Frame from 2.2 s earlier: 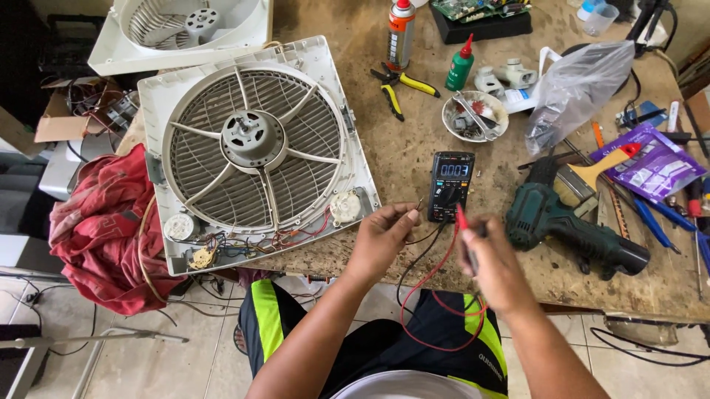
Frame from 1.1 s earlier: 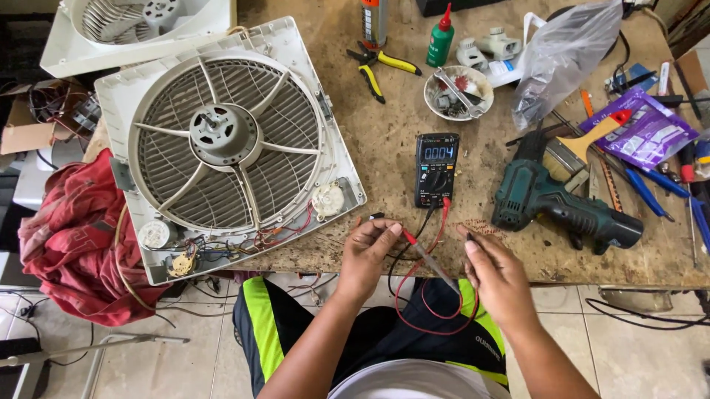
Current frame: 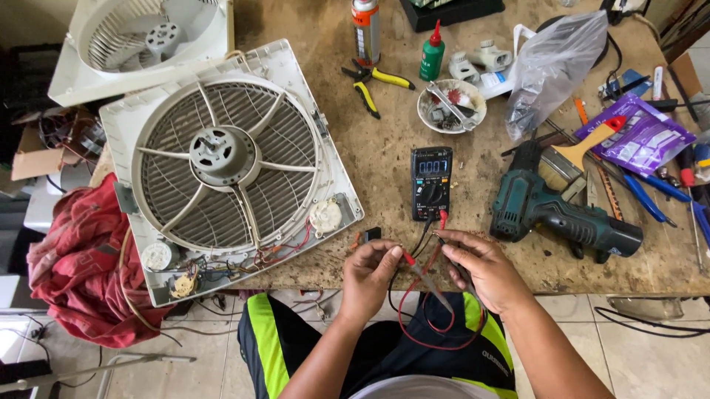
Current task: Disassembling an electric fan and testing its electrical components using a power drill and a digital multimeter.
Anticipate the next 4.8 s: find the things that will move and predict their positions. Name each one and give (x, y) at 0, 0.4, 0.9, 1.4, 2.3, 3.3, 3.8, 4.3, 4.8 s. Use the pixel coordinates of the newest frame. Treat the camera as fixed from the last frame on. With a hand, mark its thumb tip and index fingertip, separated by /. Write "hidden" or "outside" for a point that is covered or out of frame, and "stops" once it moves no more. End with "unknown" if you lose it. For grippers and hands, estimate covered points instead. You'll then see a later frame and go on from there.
red multimeter probe: (426, 279) (427, 289) (427, 290) (427, 290) stops
left hand: (400, 249)/(399, 245) (408, 261)/(407, 258) (405, 263)/(405, 263) stops

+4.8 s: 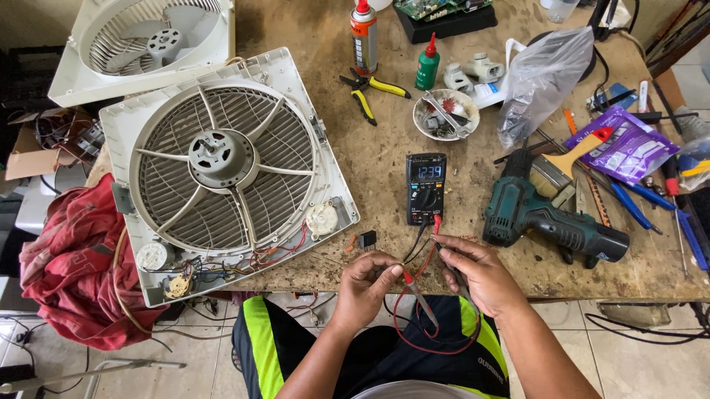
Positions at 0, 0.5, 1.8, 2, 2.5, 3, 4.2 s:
red multimeter probe: (420, 297) (420, 298) (567, 151) (555, 159) (542, 189) stops
black multimeter probe: (457, 275) (457, 276) (573, 150) (559, 158) (527, 192) stops
small black capacitor with wires: (367, 239) (367, 239) (380, 239) (377, 238) (376, 242) (297, 266) (261, 298)
left hand: (400, 268)/(401, 269) (401, 268)/(402, 268) (426, 281)/(417, 262) (401, 268)/(393, 259) (376, 250)/(374, 240) (282, 286)/(284, 258) (260, 307)/(243, 286)
right hand: (444, 256)/(433, 238) (443, 255)/(432, 238) (548, 151)/(578, 116) (538, 160)/(558, 126) (416, 246)/(412, 225) (310, 279)/(308, 262) (282, 294)/(272, 286)

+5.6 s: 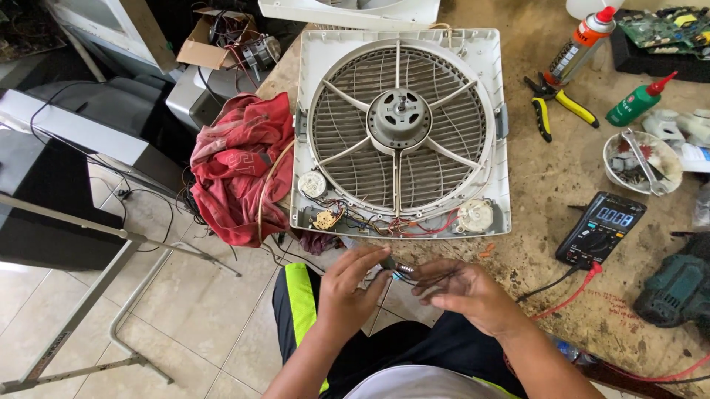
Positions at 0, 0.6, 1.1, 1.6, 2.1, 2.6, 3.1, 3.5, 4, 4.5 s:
small black capacitor with wires: (389, 264) (382, 241) (386, 249) (399, 254) (461, 259) (500, 271) (494, 272) (483, 268) (458, 270) (401, 276)
small metal screw: hidden hidden hidden hidden hidden hidden hidden (634, 223) (473, 264) (407, 270)
left hand: (391, 267)/(390, 248) (383, 243)/(389, 234) (394, 258)/(386, 246) (405, 265)/(394, 245) (463, 271)/(459, 251) (500, 286)/(499, 263) (497, 284)/(494, 263) (484, 284)/(479, 254) (463, 283)/(441, 252) (406, 289)/(387, 262)
right hand: (430, 299)/(419, 273) (427, 290)/(423, 274) (429, 303)/(420, 284) (654, 312)/(666, 282) outside (692, 283)/(687, 268) (672, 251)/(668, 242) (625, 227)/(634, 235) (476, 272)/(469, 264) (413, 274)/(410, 267)

